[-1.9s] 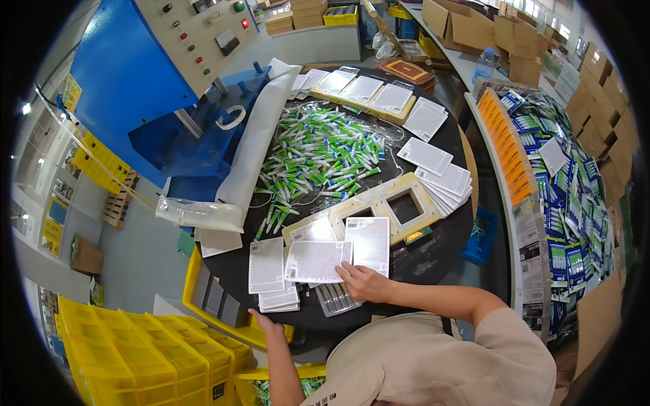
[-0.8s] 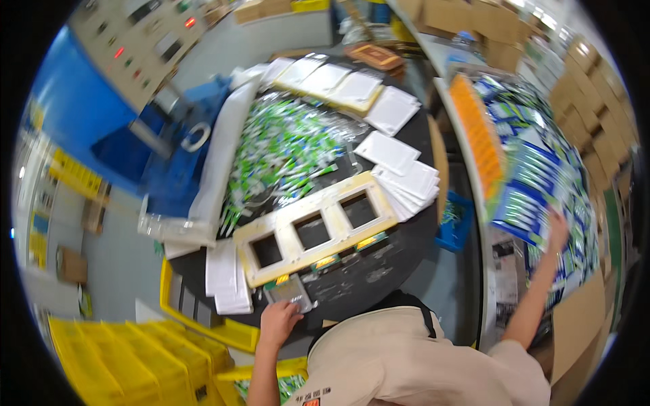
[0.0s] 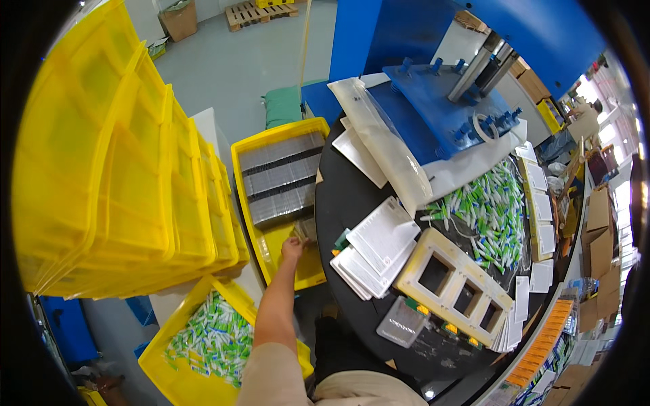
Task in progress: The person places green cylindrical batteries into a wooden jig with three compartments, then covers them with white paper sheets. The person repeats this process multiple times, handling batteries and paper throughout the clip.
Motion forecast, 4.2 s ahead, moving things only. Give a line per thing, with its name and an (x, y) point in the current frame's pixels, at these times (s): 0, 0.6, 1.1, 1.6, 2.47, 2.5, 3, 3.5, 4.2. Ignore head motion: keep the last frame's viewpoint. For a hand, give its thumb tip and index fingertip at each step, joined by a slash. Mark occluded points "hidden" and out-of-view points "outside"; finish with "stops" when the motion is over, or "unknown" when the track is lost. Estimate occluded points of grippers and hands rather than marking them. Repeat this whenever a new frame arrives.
stack of clear plastic trays: (304, 231) (282, 236) (449, 345) (429, 342) (430, 337) (431, 337) (439, 343) (444, 346) (445, 351)
left hand: (307, 236)/(299, 236) (280, 249)/(278, 246) (414, 366)/(424, 361) (374, 340)/(380, 332) (391, 350)/(395, 345) (390, 354)/(396, 349) (411, 287)/(416, 281) (414, 289)/(417, 282) (420, 356)/(428, 355)
right hand: (520, 399)/(520, 398) (553, 353)/(557, 348) (442, 372)/(446, 357) (419, 362)/(420, 353) (420, 353)/(422, 351) (420, 354)/(422, 353) (427, 358)/(430, 357) (437, 362)/(438, 362) (466, 356)/(470, 351)

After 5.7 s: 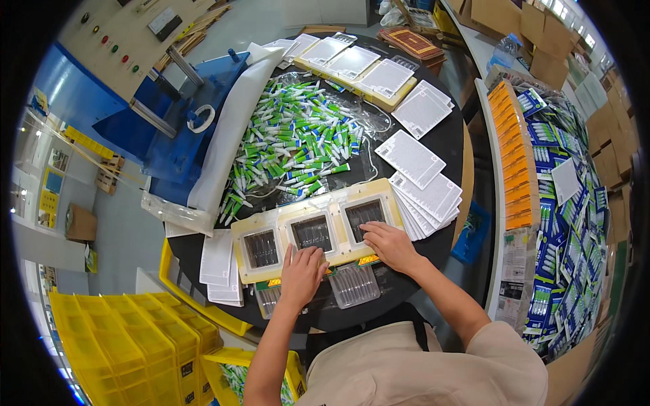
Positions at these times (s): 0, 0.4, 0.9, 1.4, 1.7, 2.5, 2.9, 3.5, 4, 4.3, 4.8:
green and white tube: hidden hidden (237, 249) (250, 247) stops
green and white tube: hidden hidden hidden hidden hidden (218, 229) (229, 258) (265, 244) stops
green and white tube: hidden hidden hidden hidden hidden hidden hidden (277, 189) (266, 244) stops
left hand: (325, 264)/(319, 250) (288, 197)/(291, 189) (247, 253)/(243, 246) (267, 263)/(259, 251) (265, 265)/(259, 251) (221, 233)/(218, 226) (236, 262)/(230, 255) (278, 255)/(271, 251) (278, 260)/(269, 251) (281, 264)/(275, 250) (282, 265)/(276, 250)
right hand: (368, 244)/(368, 238) (320, 195)/(318, 192) (323, 194)/(321, 191) (285, 253)/(281, 249) (276, 265)/(272, 260) (280, 252)/(275, 247) (279, 261)/(273, 253) (289, 195)/(286, 191) (291, 257)/(280, 247) (290, 260)/(282, 250) (285, 257)/(279, 245)

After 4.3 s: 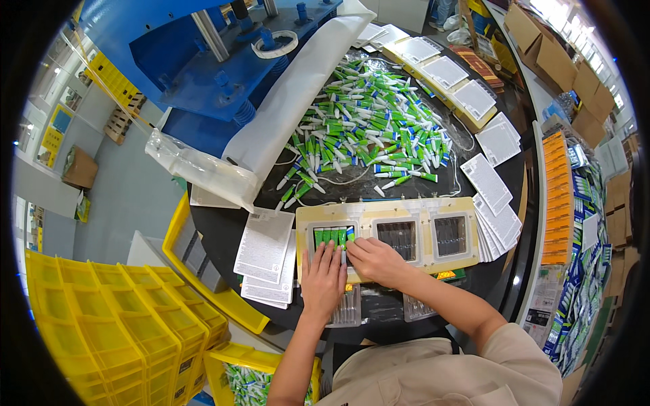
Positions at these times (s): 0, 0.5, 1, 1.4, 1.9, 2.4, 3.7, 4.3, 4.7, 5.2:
green and white tube: hidden hidden (391, 185) (391, 220) (383, 238) stops
green and white tube: hidden hidden hidden (383, 156) (368, 204) (389, 239) stops
green and white tube: hidden hidden hidden hidden (415, 177) (418, 233) (397, 236) stops
green and white tube: hidden hidden hidden hidden hidden hidden (392, 154) (409, 237) (411, 236) (415, 235)
left hand: (343, 266)/(339, 248) (343, 267)/(341, 248) (338, 254)/(337, 236) (382, 181)/(381, 173) (359, 211)/(357, 205) (387, 259)/(388, 248) (395, 175)/(392, 169) (402, 253)/(403, 240) (399, 263)/(396, 241) (390, 265)/(390, 242)
right hand: (358, 263)/(351, 250) (355, 259)/(353, 245) (390, 200)/(390, 189) (394, 240)/(389, 228) (420, 182)/(421, 177) (418, 253)/(413, 241) (423, 236)/(423, 224) (421, 255)/(418, 243) (411, 256)/(410, 241) (418, 255)/(419, 241)

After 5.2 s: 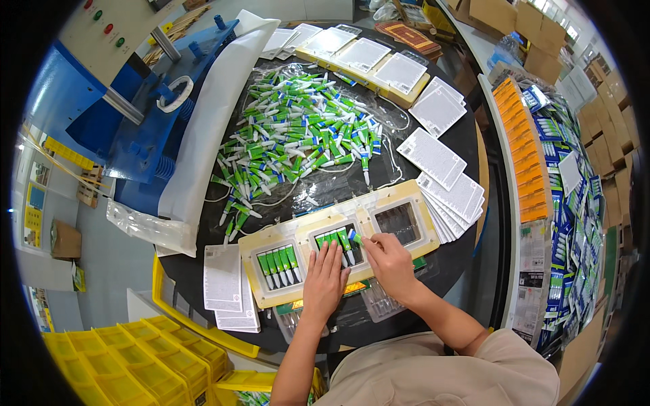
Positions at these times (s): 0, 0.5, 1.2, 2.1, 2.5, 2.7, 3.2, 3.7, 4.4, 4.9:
green and white tube: (366, 166) (366, 166) (366, 166) (386, 229) stops
green and white tube: hidden hidden hidden (343, 246) (384, 243) (393, 230) (390, 224) stops
green and white tube: hidden hidden hidden hidden hidden (364, 141) (403, 214) (398, 224) stops
left hand: (348, 269)/(339, 247) (347, 271)/(340, 248) (348, 272)/(338, 244) (349, 249)/(341, 240) (384, 260)/(388, 246) (399, 249)/(402, 237) (399, 254)/(389, 235) (391, 249)/(385, 229) (352, 172)/(354, 166) (374, 231)/(375, 218)
right hand: (368, 255)/(366, 241) (364, 265)/(355, 250) (368, 186)/(377, 172) (396, 259)/(389, 244) (386, 157)/(388, 162) (357, 134)/(370, 140) (406, 231)/(406, 219) (397, 183)/(396, 177) (414, 243)/(408, 231) (403, 240)/(410, 233)

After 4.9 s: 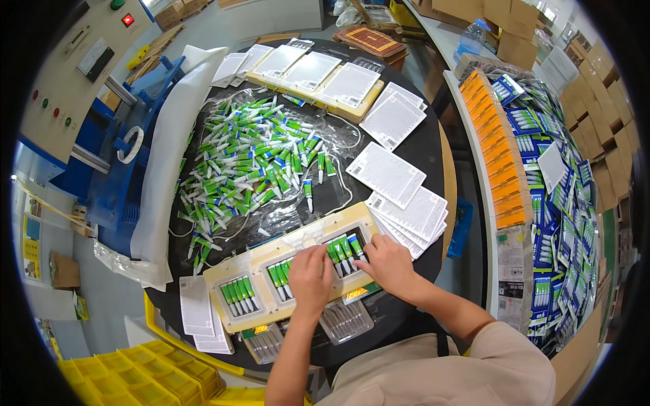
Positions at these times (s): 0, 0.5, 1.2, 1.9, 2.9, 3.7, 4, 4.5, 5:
white backing card: (386, 175) (386, 175) (386, 175) (386, 175) (297, 286) (295, 280) stops
white backing card: (196, 304) (196, 304) (196, 304) (196, 304) (203, 305) (244, 299) (243, 297) stops
white backing card: hidden hidden hidden hidden (405, 200) (405, 200) (408, 205) (382, 245) (350, 254)
left hand: (326, 257)/(324, 245) (352, 271)/(345, 247) (366, 278)/(362, 253) (362, 278)/(356, 250) (225, 329)/(208, 309) (263, 329)/(261, 311) (272, 328)/(258, 309) (279, 305)/(255, 280) (297, 325)/(275, 298)
right hand: (361, 262)/(368, 254) (368, 265)/(362, 251) (366, 207)/(363, 196) (374, 251)/(370, 237) (315, 317)/(305, 305) (433, 215)/(417, 196) (441, 221)/(426, 208) (414, 259)/(406, 249) (365, 290)/(353, 277)

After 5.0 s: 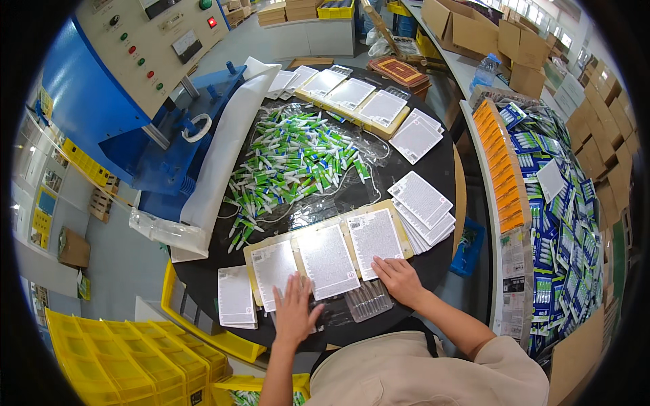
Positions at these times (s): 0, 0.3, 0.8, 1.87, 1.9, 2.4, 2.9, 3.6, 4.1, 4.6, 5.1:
bunch of sealed blister packs: (350, 93) (350, 93) (350, 93) (350, 93) (350, 93) (381, 212) (303, 261) (375, 225) (417, 193) hidden hidden
three-compartment wooden jig: (327, 257) (327, 257) (327, 257) (257, 262) (250, 260) (215, 232) hidden hidden hidden hidden hidden
three-compartment wooden jig: (346, 106) (346, 106) (346, 106) (377, 127) (380, 132) (371, 207) (342, 241) (331, 251) stops
three-compartment wooden jig: hidden hidden hidden (270, 102) (271, 102) (309, 91) (342, 95) (349, 96) stops
stack of clear plastic trays: (293, 321) (293, 321) (293, 321) (212, 289) (204, 283) hidden hidden hidden hidden hidden hidden
stack of clear plastic trays: (369, 299) (369, 299) (369, 299) (269, 317) (258, 315) hidden hidden hidden hidden hidden hidden
white backing card: (376, 243) (377, 242) (298, 278) (298, 278) (298, 278) hidden hidden hidden hidden hidden hidden
left hand: (322, 306)/(306, 279) (339, 304)/(333, 279) (338, 293)/(335, 268) (237, 361)/(245, 354) (244, 363)/(253, 357) (254, 343)/(261, 329) (208, 307)/(217, 300) (227, 334)/(235, 326) (321, 336)/(317, 327) (311, 329)/(311, 325) (302, 343)/(303, 343)
right hand: (386, 276)/(377, 263) (387, 278)/(379, 261) (357, 255)/(355, 229) (417, 307)/(417, 314) (406, 325)/(408, 333) (397, 242)/(385, 222) (328, 306)/(331, 294) (384, 270)/(388, 259) (450, 205)/(448, 204) (545, 279)/(546, 278) (400, 292)/(395, 284)

